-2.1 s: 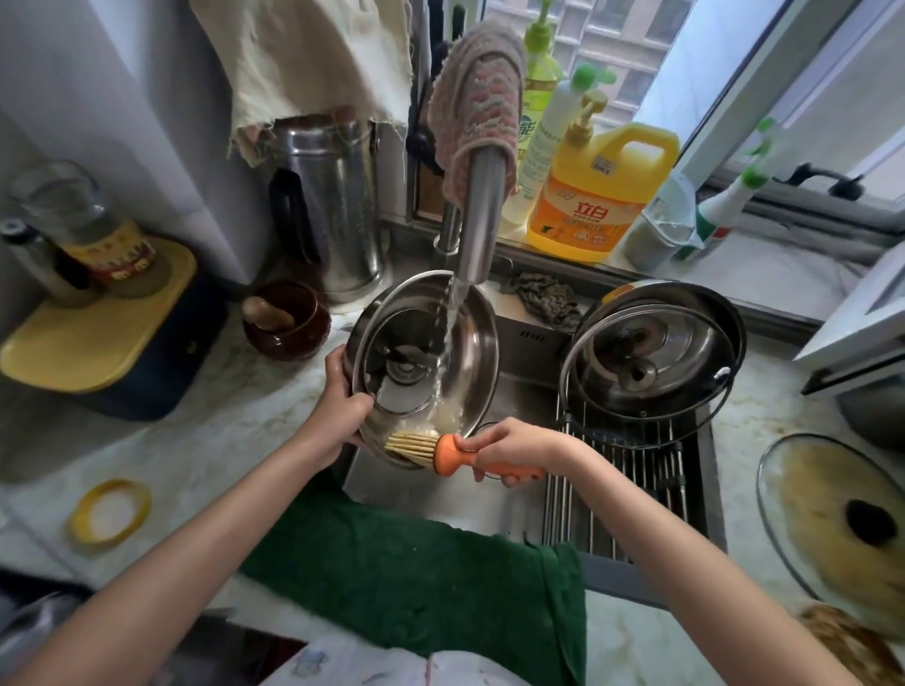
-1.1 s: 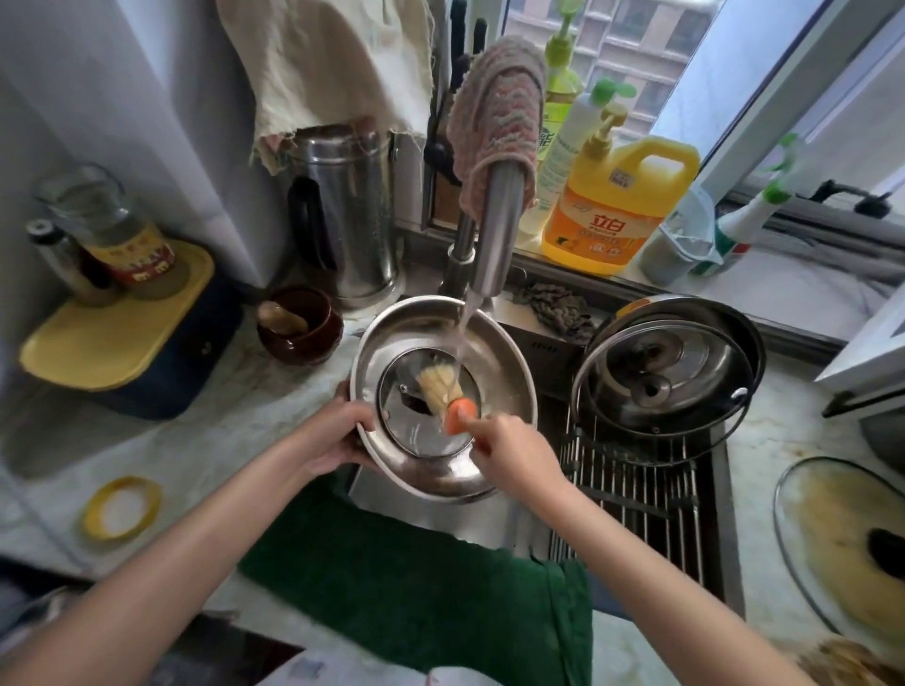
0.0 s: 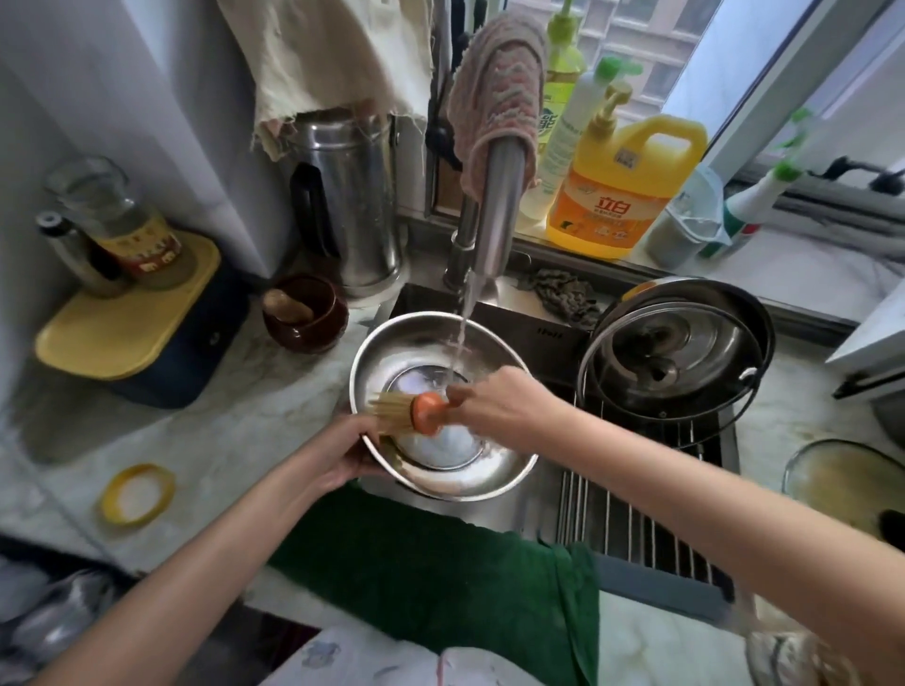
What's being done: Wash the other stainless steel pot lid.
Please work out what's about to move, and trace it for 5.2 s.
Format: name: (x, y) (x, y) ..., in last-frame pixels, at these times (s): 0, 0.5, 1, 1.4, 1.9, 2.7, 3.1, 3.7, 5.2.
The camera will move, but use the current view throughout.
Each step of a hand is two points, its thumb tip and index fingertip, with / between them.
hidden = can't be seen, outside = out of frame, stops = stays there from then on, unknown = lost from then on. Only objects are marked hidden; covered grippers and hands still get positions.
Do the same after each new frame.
stainless steel pot lid with glass center: (443, 410) (466, 438) (463, 434) (439, 403) (449, 390) (451, 375) (451, 376) (450, 364) (448, 338)
dish brush with orange handle: (427, 413) (472, 359) (464, 347) (497, 455) (500, 350) (509, 387) (521, 374) (443, 439) (576, 346)
left hand: (378, 443)/(401, 430) (391, 456)/(412, 450) (393, 447)/(407, 438) (387, 414)/(388, 376) (386, 417)/(391, 367) (384, 427)/(401, 405) (386, 428)/(398, 395) (385, 422)/(387, 381) (379, 400)/(380, 347)
right hand: (465, 407)/(432, 409) (495, 354)/(495, 359) (498, 347)/(493, 347) (506, 454)/(518, 458) (510, 368)/(506, 354) (527, 409)/(506, 395) (540, 396)/(518, 379) (478, 462)/(448, 453) (525, 376)/(535, 372)

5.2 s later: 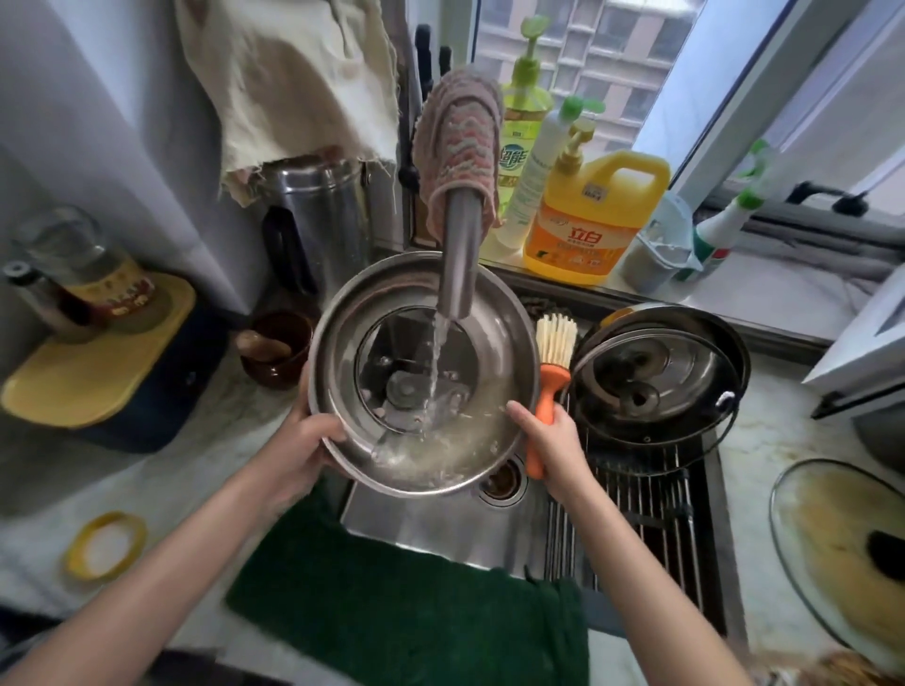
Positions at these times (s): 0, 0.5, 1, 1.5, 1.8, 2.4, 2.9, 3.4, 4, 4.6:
stainless steel pot lid with glass center: (423, 373) (494, 395) (512, 419) (480, 442) (483, 425) (461, 423) (456, 446) (460, 449) (450, 438) (455, 431)
dish brush with orange handle: (552, 376) (616, 334) (628, 380) (595, 397) (599, 384) (561, 378) (506, 396) (524, 413) (499, 386) (499, 385)
left hand: (351, 442)/(355, 384) (425, 426)/(426, 361) (453, 452)/(459, 407) (477, 399)/(489, 387) (460, 460)/(432, 481) (459, 379)/(432, 410) (484, 403)/(441, 400) (437, 374)/(451, 367) (425, 368)/(439, 358) (442, 379)/(457, 368)
right hand: (502, 409)/(512, 404) (575, 372)/(588, 379) (585, 416)/(594, 423) (573, 451)/(564, 444) (562, 421)/(557, 424) (540, 404)/(549, 421) (496, 428)/(494, 441) (490, 429)/(481, 451) (468, 405)/(461, 428) (472, 402)/(461, 426)

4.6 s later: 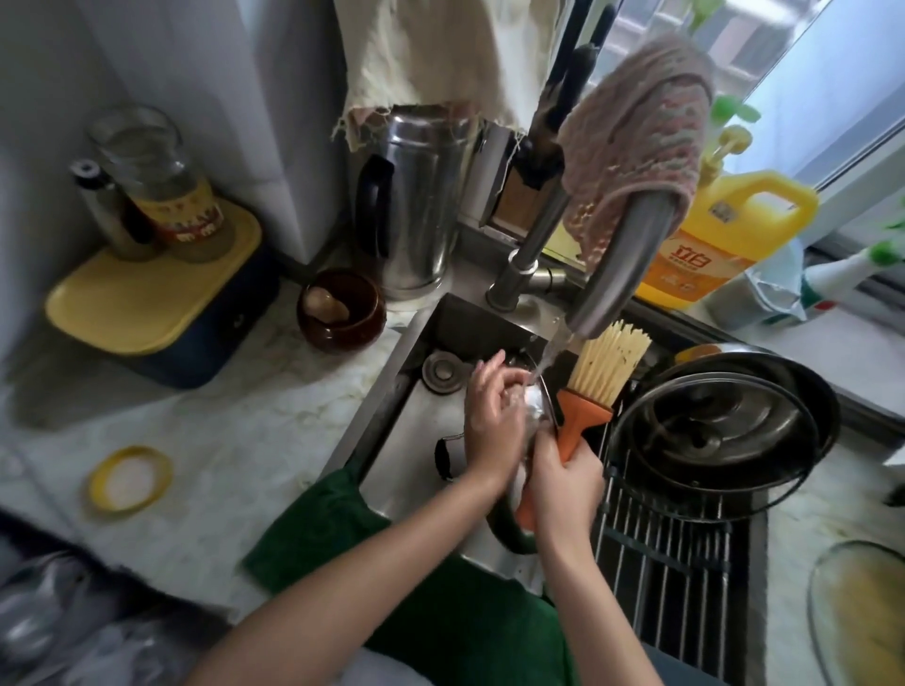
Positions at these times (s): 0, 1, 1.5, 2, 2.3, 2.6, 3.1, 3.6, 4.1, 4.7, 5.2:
stainless steel pot lid with glass center: (520, 446) (582, 438) (571, 412) (537, 402) (507, 435) (505, 438) (524, 450) (524, 463) (524, 441) (492, 428) (477, 418)
dish brush with orange handle: (583, 409) (734, 478) (714, 495) (624, 392) (602, 405) (599, 402) (615, 404) (638, 425) (599, 472) (565, 431) (551, 393)
left hand: (514, 385)/(530, 376) (500, 402)/(492, 373) (463, 378)/(477, 376) (529, 408)/(528, 358) (545, 406)/(551, 366) (539, 399)/(545, 383) (517, 362)/(538, 354) (489, 352)/(513, 356) (498, 356)/(521, 411) (425, 437)/(436, 419) (417, 435)/(419, 357)
right hand: (547, 420)/(532, 444) (663, 446)/(665, 460) (637, 436)/(643, 444) (568, 397)/(560, 404) (548, 416)/(542, 432) (552, 415)/(541, 435) (564, 416)/(554, 429) (584, 440)/(584, 462) (567, 481)/(577, 526) (574, 473)/(588, 434) (580, 424)/(560, 374)

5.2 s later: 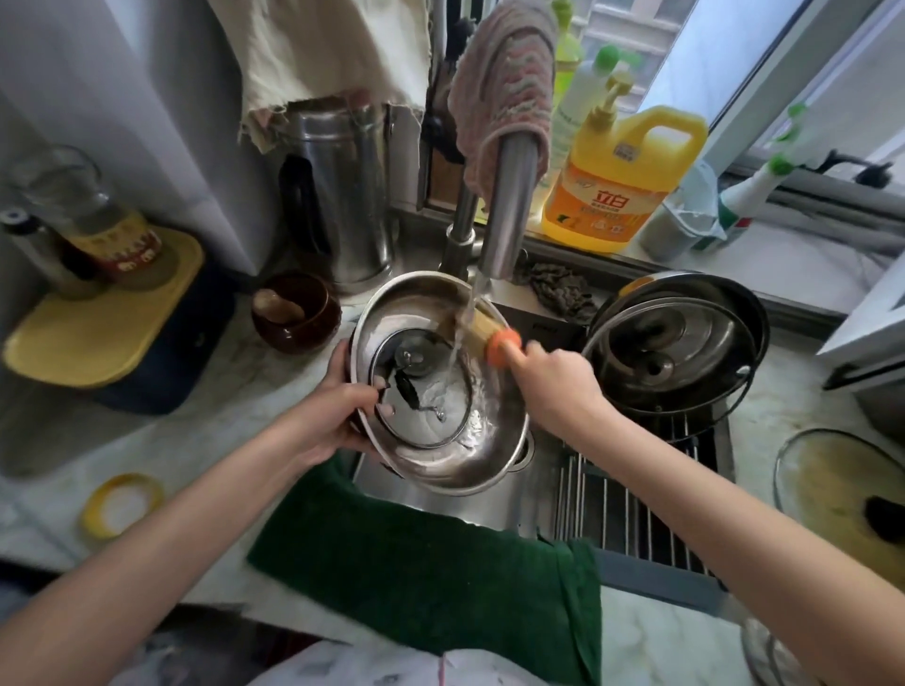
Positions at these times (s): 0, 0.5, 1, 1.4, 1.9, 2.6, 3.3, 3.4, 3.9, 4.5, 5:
stainless steel pot lid with glass center: (437, 383) (434, 356) (437, 391) (453, 399) (465, 378) (457, 354) (456, 371) (463, 389) (452, 400) (515, 384) (472, 357)
dish brush with orange handle: (502, 348) (457, 441) (508, 368) (463, 367) (451, 439) (535, 356) (534, 411) (540, 344) (536, 422) (669, 328) (613, 346)
left hand: (383, 407)/(374, 338) (393, 395)/(357, 328) (394, 417)/(372, 353) (385, 435)/(408, 420) (390, 422)/(407, 418) (393, 408)/(391, 335) (411, 403)/(383, 317) (416, 420)/(397, 328) (403, 423)/(402, 337) (434, 437)/(469, 423) (392, 370)/(412, 351)
right hand: (532, 371)/(508, 330) (498, 449)/(471, 435) (524, 379)/(524, 368) (481, 393)/(463, 376) (484, 456)/(459, 441) (555, 379)/(542, 351) (544, 418)/(543, 408) (556, 358)/(548, 342) (544, 415)/(545, 402) (634, 368)/(653, 376) (561, 400)/(570, 390)

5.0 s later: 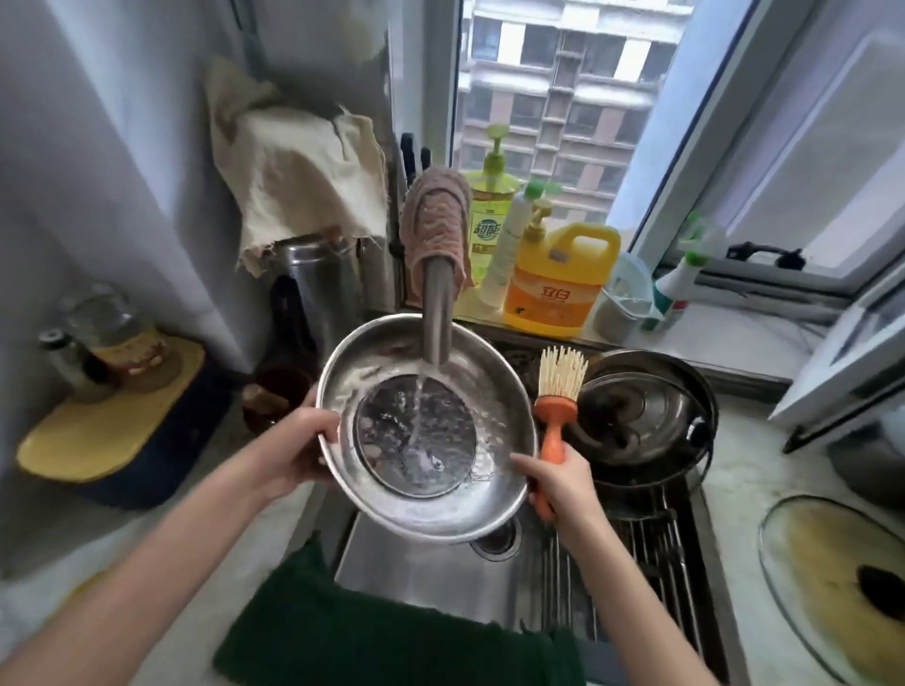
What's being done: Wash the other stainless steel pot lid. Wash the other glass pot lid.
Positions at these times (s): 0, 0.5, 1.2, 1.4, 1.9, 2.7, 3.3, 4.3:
stainless steel pot lid with glass center: (424, 429) (500, 380) (509, 427) (544, 435) (633, 419) (631, 478) (642, 524) (642, 524)
dish brush with orange handle: (554, 410) (621, 294) (624, 365) (648, 397) (733, 493) (740, 482) (846, 536) (820, 448)
glass pot lid with black knob: (846, 586) (846, 586) (846, 586) (846, 586) (846, 586) (846, 586) (846, 586) (809, 530)
left hand: (342, 443)/(365, 426) (414, 439)/(420, 426) (421, 484)/(430, 462) (468, 480)/(471, 461) (524, 428)/(528, 420) (547, 490)/(552, 473) (560, 513)/(540, 467) (714, 504)/(694, 505)
right hand: (512, 465)/(522, 455) (591, 370)/(599, 365) (608, 426)/(616, 427) (639, 427)/(651, 410) (752, 473)/(780, 450) (770, 503)/(772, 488) (875, 582)/(876, 563) (843, 490)/(829, 483)

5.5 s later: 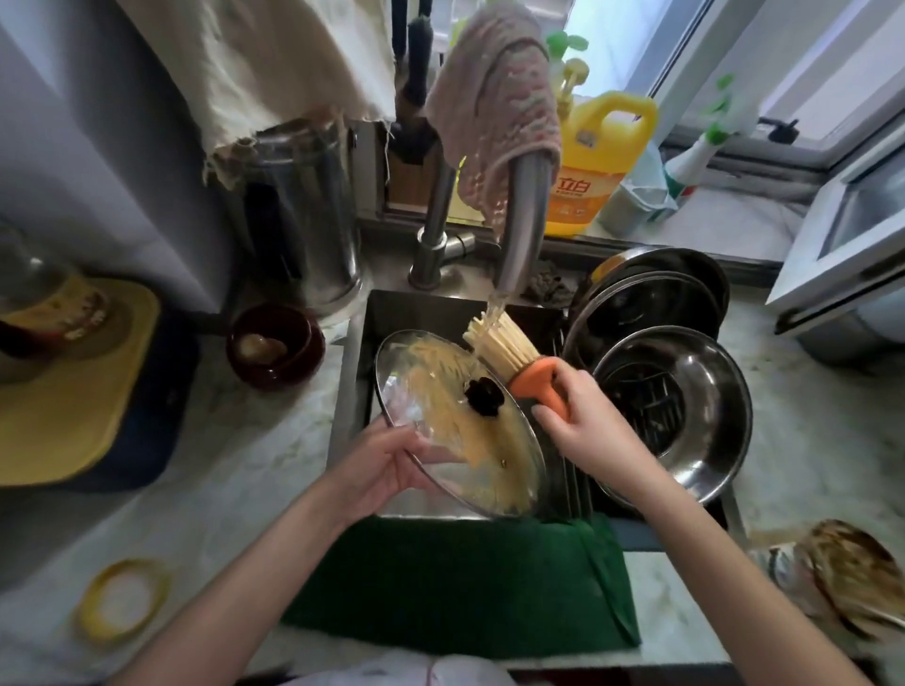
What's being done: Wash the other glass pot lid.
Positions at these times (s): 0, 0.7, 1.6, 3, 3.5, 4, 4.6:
dish brush with orange handle: (532, 378) (474, 359) (484, 345) (521, 441) (487, 366) (455, 380) (444, 387)
glass pot lid with black knob: (461, 421) (466, 423) (464, 414) (435, 392) (426, 425) (434, 421) (449, 450)
left hand: (436, 447)/(449, 403) (467, 458)/(455, 373) (469, 447)/(453, 363) (430, 427)/(407, 352) (417, 466)/(396, 376) (431, 457)/(412, 370) (450, 466)/(449, 392)
right hand: (531, 405)/(528, 360) (473, 357)/(465, 333) (478, 360)/(465, 343) (552, 483)/(498, 421) (477, 362)/(461, 355) (437, 371)/(419, 347) (425, 387)/(410, 353)

